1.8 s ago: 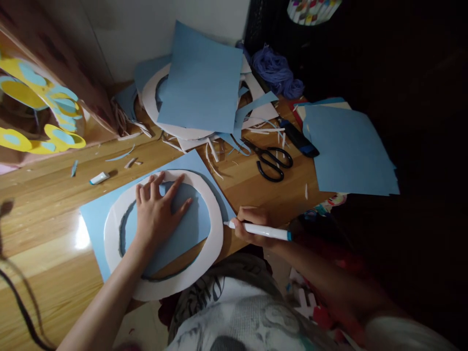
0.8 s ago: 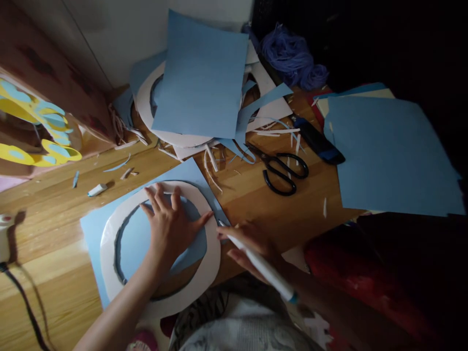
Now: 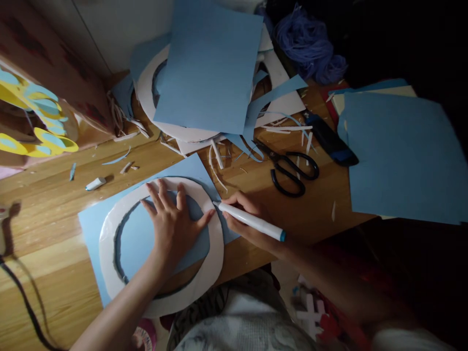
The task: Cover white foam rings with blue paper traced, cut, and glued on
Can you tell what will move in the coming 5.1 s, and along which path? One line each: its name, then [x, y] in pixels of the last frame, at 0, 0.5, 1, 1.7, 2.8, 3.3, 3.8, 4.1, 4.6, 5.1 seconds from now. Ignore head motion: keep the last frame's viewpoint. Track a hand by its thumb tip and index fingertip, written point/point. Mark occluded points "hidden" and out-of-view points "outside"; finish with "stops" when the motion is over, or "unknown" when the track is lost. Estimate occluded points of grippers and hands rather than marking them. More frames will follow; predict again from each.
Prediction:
white marker with teal end: [250, 220] [267, 251] [274, 265] [274, 266] hidden [69, 297] [68, 297] [64, 281] [60, 263] [59, 234]
right hand: [225, 214]/[226, 211] [237, 235]/[236, 235] [243, 252]/[243, 256] [240, 245]/[230, 229] unknown

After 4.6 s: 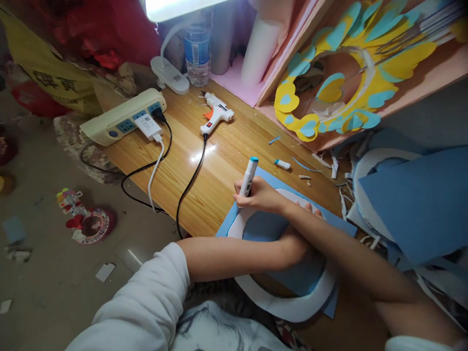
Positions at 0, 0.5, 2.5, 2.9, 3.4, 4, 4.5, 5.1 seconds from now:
white marker with teal end: [247, 179] [265, 166] [297, 219] [295, 221] [294, 226] [224, 213] [217, 213] [228, 199]
left hand: [321, 240]/[328, 223] [324, 246]/[327, 221] [319, 248]/[321, 236] [281, 283]/[272, 239] stops
right hand: [235, 198]/[248, 198] [249, 182]/[261, 185] [276, 207]/[263, 205] [277, 209]/[262, 206] [267, 215]/[254, 202] [210, 225]/[230, 228] [207, 226]/[226, 226] [215, 206]/[233, 214]

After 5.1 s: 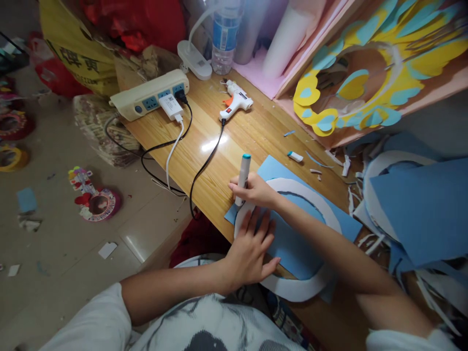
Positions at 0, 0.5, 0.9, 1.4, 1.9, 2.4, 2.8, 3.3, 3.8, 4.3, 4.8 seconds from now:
white marker with teal end: [243, 178] [348, 225] [343, 237] [338, 235] [339, 238] [320, 242] [289, 257] [322, 249] [289, 240] [288, 253] [296, 259]
left hand: [283, 261]/[276, 224] [276, 254]/[281, 220] [268, 245]/[284, 221] [267, 223]/[288, 203] [245, 241]/[283, 191] [242, 239]/[279, 191] [242, 240]/[277, 191] [244, 242]/[277, 192] stops
right hand: [229, 184]/[246, 194] [336, 211]/[334, 194] [336, 226]/[332, 209] [331, 228]/[330, 210] [332, 227]/[328, 211] [296, 233]/[289, 223] [277, 245]/[269, 237] [297, 236]/[287, 221] [274, 227]/[273, 216] [273, 237]/[271, 236] [279, 249]/[276, 247]

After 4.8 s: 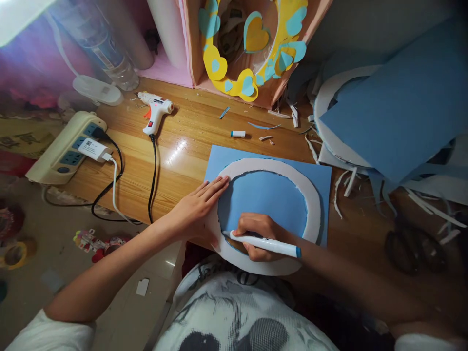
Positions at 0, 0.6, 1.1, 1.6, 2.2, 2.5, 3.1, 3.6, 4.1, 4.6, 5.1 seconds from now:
white marker with teal end: [265, 244] [264, 238] [267, 234] [266, 235] [268, 233] [274, 228] [247, 253] [232, 251] [233, 250] [233, 253] [270, 237]
right hand: [248, 240]/[242, 242] [248, 237]/[241, 238] [248, 237]/[243, 238] [249, 234]/[243, 235] [249, 233]/[244, 234] [247, 223]/[241, 213] [232, 253]/[241, 239] [226, 249]/[229, 242] [227, 253]/[228, 237] [228, 254]/[228, 240] [249, 229]/[239, 229]

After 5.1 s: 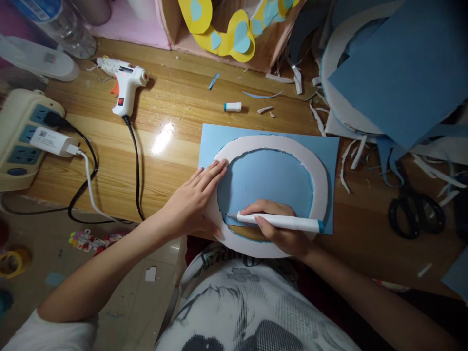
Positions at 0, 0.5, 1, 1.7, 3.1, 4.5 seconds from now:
white marker with teal end: [279, 222] [275, 229] [274, 225] [278, 225] [274, 224] [271, 163]
right hand: [254, 217]/[243, 218] [252, 226]/[241, 225] [253, 223]/[242, 221] [255, 222]/[245, 225] [252, 221]/[243, 226] [249, 164]/[240, 170]

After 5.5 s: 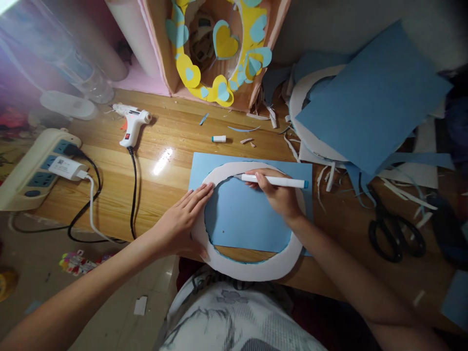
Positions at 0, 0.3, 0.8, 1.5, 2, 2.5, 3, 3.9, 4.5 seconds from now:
white marker with teal end: [273, 180] [286, 187] [300, 198] [293, 193] [301, 193] [315, 200] [307, 198] [302, 212] [303, 223]
left hand: [209, 257]/[215, 190] [209, 256]/[214, 190] [208, 256]/[216, 189] [211, 249]/[216, 188] [281, 220]/[277, 180] [280, 218]/[280, 181] [253, 184]/[263, 163] [258, 186]/[269, 167] [258, 188]/[274, 169]
right hand: [257, 173]/[247, 176] [267, 178]/[259, 176] [283, 186]/[274, 181] [286, 189]/[280, 178] [294, 186]/[285, 177] [297, 185]/[293, 170] [288, 189]/[289, 183] [289, 196]/[287, 194] [293, 205]/[289, 204]

